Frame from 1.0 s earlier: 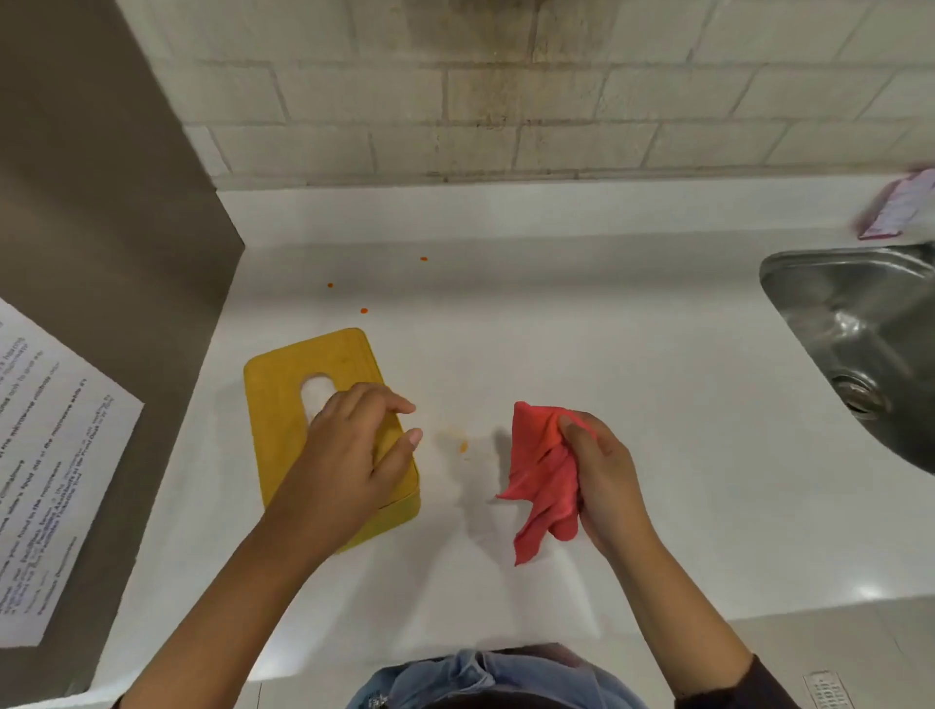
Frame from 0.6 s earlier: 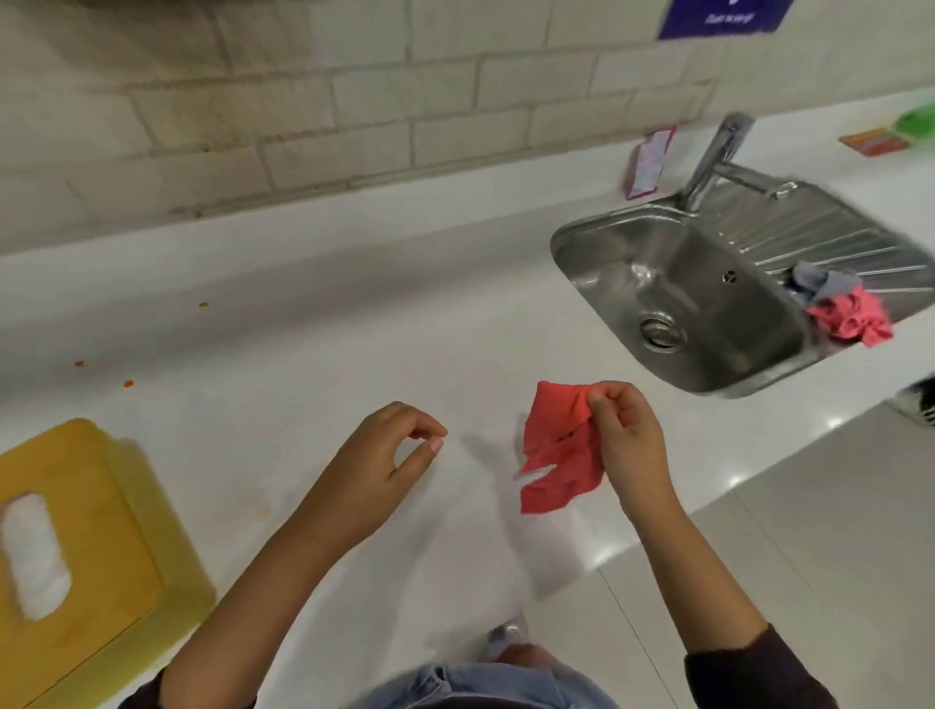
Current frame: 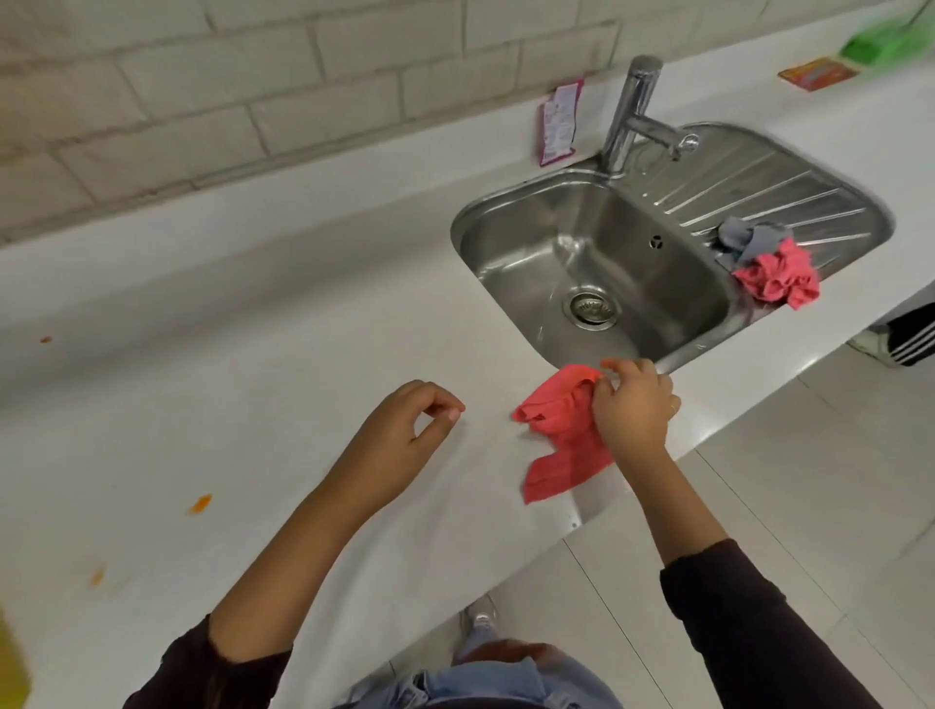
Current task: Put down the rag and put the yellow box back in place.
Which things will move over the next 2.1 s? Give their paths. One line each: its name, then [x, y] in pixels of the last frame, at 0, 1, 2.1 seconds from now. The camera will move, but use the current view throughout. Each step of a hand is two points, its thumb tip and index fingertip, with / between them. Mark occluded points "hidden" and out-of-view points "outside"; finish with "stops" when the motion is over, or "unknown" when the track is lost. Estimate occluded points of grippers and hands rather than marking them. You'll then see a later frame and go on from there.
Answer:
red rag: [565, 430] hidden [372, 467]
yellow tissue box: [10, 670] [10, 670] outside
left hand: [455, 409]/[466, 414] outside outside
right hand: [606, 378]/[602, 367] outside [17, 369]/[57, 373]

